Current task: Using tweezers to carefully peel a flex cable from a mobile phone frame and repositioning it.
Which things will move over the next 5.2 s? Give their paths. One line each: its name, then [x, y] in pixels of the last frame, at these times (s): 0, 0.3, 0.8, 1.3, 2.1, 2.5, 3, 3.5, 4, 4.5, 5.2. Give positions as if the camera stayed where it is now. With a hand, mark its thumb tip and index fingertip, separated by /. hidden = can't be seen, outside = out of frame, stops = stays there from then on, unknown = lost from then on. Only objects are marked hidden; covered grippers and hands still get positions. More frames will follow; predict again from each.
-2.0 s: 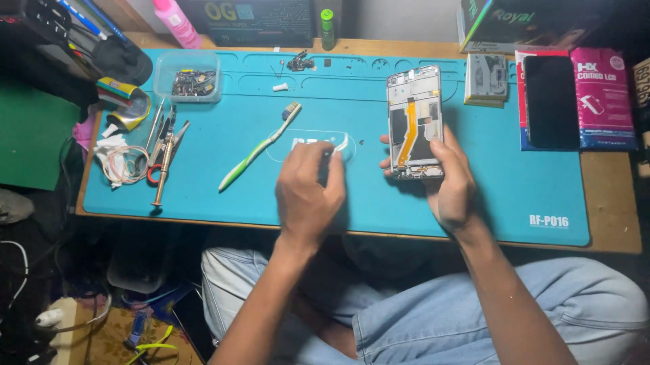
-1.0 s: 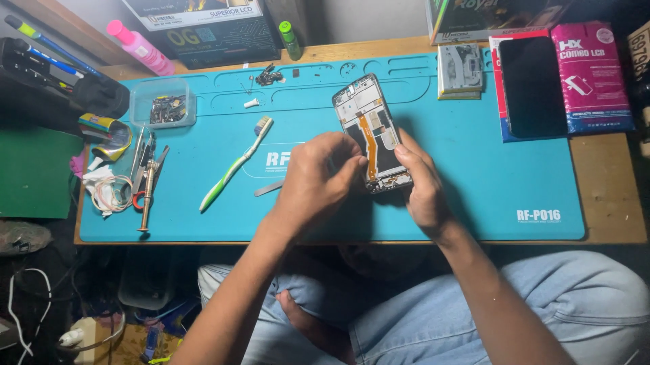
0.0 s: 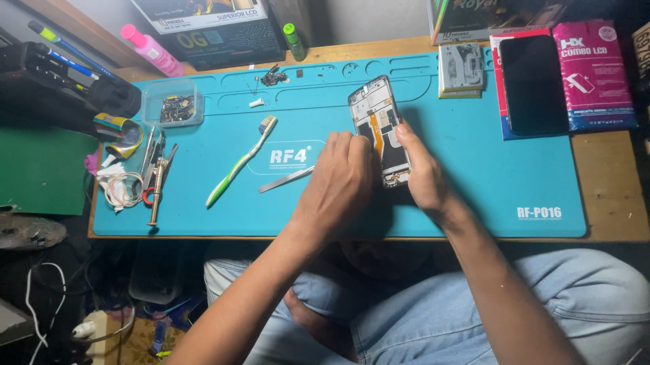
phone frame with orange flex cable: [381, 132] [382, 132] [387, 132] [383, 133] [384, 134] [385, 144] [393, 149] stops
left hand: [369, 155]/[366, 158] [363, 152]/[370, 156] [369, 161]/[371, 149] [369, 156]/[367, 161] [371, 158]/[366, 149] [372, 163]/[370, 159] [375, 157]/[376, 168] [369, 157]/[368, 159] [368, 160]/[368, 151] [368, 167]/[369, 160] [366, 163]/[377, 152]
right hand: [387, 127]/[374, 104] [396, 128]/[381, 110] [389, 131]/[364, 127] [391, 132]/[368, 123] [394, 122]/[367, 129] [406, 120]/[384, 98] [415, 123]/[387, 100] [410, 107]/[378, 106] [407, 112]/[368, 116] [407, 131]/[379, 100] [411, 129]/[384, 99]

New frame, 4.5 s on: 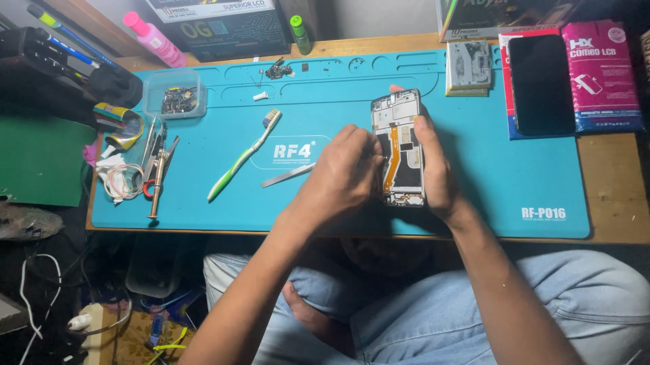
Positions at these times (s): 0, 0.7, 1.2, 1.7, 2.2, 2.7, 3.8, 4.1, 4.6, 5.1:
left hand: [377, 159]/[378, 151] [375, 155]/[387, 143] [380, 154]/[382, 151] [381, 149]/[384, 155] [375, 147]/[383, 152] [383, 152]/[387, 141] [371, 146]/[372, 146] [376, 148]/[383, 142] [381, 148]/[381, 147] [381, 145]/[383, 143]
right hand: [419, 122]/[390, 90] [423, 119]/[395, 88] [413, 102]/[395, 86] [415, 108]/[387, 94] [423, 118]/[393, 90] [423, 121]/[394, 92] [406, 102]/[382, 91] [411, 101]/[392, 87] [418, 125]/[390, 94] [404, 113]/[400, 87]

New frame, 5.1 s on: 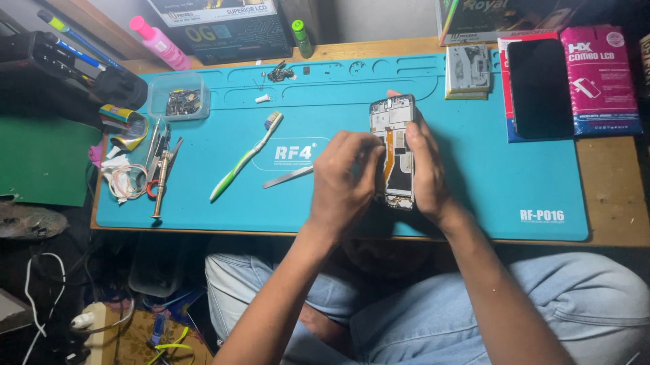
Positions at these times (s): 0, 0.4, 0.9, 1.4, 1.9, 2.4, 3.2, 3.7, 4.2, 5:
left hand: [379, 146]/[381, 145] [369, 141]/[374, 145] [369, 142]/[375, 136] [379, 147]/[376, 129] [371, 144]/[375, 140] [379, 147]/[376, 145] [376, 144]/[378, 151] [366, 147]/[373, 154] [393, 142]/[385, 149] [383, 140]/[389, 142]
right hand: [401, 115]/[398, 90] [401, 124]/[388, 92] [420, 128]/[396, 94] [408, 125]/[396, 88] [411, 128]/[394, 91] [417, 130]/[397, 96] [408, 132]/[394, 92] [411, 129]/[396, 94] [444, 125]/[429, 91] [435, 125]/[406, 119]

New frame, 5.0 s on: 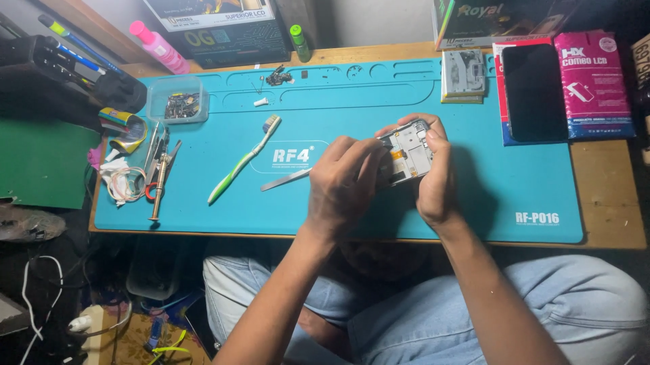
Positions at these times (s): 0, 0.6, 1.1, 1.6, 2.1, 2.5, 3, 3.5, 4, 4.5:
phone frame with orange flex cable: [389, 160] [383, 160] [374, 158] [376, 159] [384, 173] [393, 170] [392, 169] [392, 164] [388, 169] [386, 178]
left hand: [379, 144]/[385, 146] [378, 143]/[382, 148] [369, 137]/[372, 141] [371, 142]/[374, 142] [392, 181]/[394, 173] [406, 177]/[406, 172] [405, 162]/[401, 169] [402, 164]/[403, 171] [399, 174]/[402, 171] [399, 184]/[399, 179]
right hand: [430, 130]/[402, 124] [418, 136]/[395, 123] [404, 145]/[393, 128] [401, 148]/[395, 128] [407, 140]/[368, 120] [398, 136]/[373, 108] [400, 134]/[379, 108] [404, 136]/[388, 105] [399, 136]/[381, 109] [389, 143]/[366, 117]

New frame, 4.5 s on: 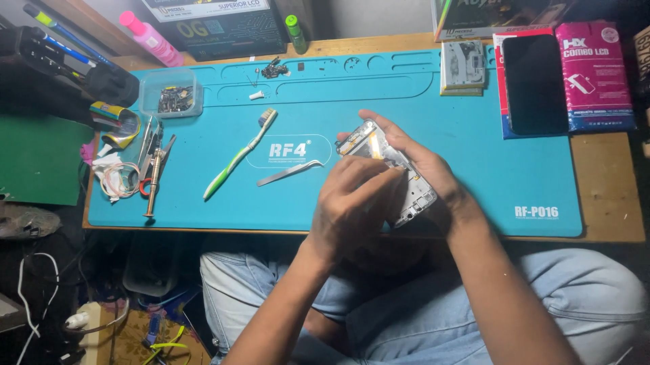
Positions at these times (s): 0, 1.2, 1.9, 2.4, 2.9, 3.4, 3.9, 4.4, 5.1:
phone frame with orange flex cable: [387, 172] [385, 168] [387, 163] [390, 164] [408, 154] [421, 150] [418, 150] [418, 152] [402, 148]
curved metal tweezers: [289, 172] [289, 172] [289, 172] [289, 172] [289, 172] [289, 172] [289, 172] [289, 172] [325, 164]
left hand: [402, 179]/[402, 175] [400, 175]/[400, 175] [400, 164]/[403, 168] [370, 145]/[372, 147] [335, 139]/[335, 141] [337, 146]/[339, 145] [338, 146]/[336, 141] [334, 144]/[334, 143] [344, 161]/[342, 145]
right hand: [391, 137]/[367, 110] [393, 136]/[373, 104] [399, 129]/[380, 99] [406, 131]/[387, 101] [431, 120]/[421, 86] [451, 121]/[447, 84] [447, 121]/[443, 84] [447, 122]/[443, 85] [432, 116]/[401, 104]

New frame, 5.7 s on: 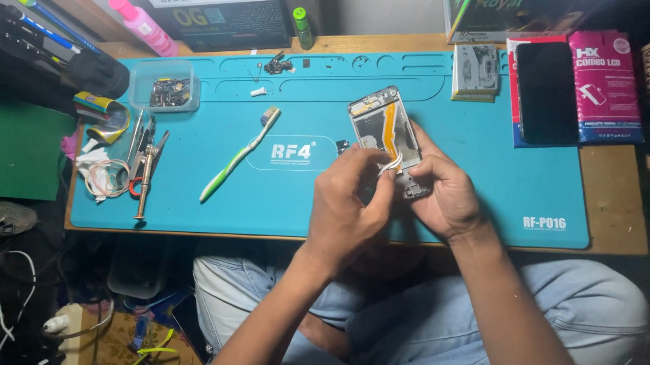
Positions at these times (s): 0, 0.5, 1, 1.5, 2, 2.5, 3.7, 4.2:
right hand: [414, 174]/[397, 112] [409, 174]/[390, 113] [405, 166]/[391, 113] [405, 164]/[394, 114] [403, 165]/[387, 112] [402, 164]/[385, 111] stops

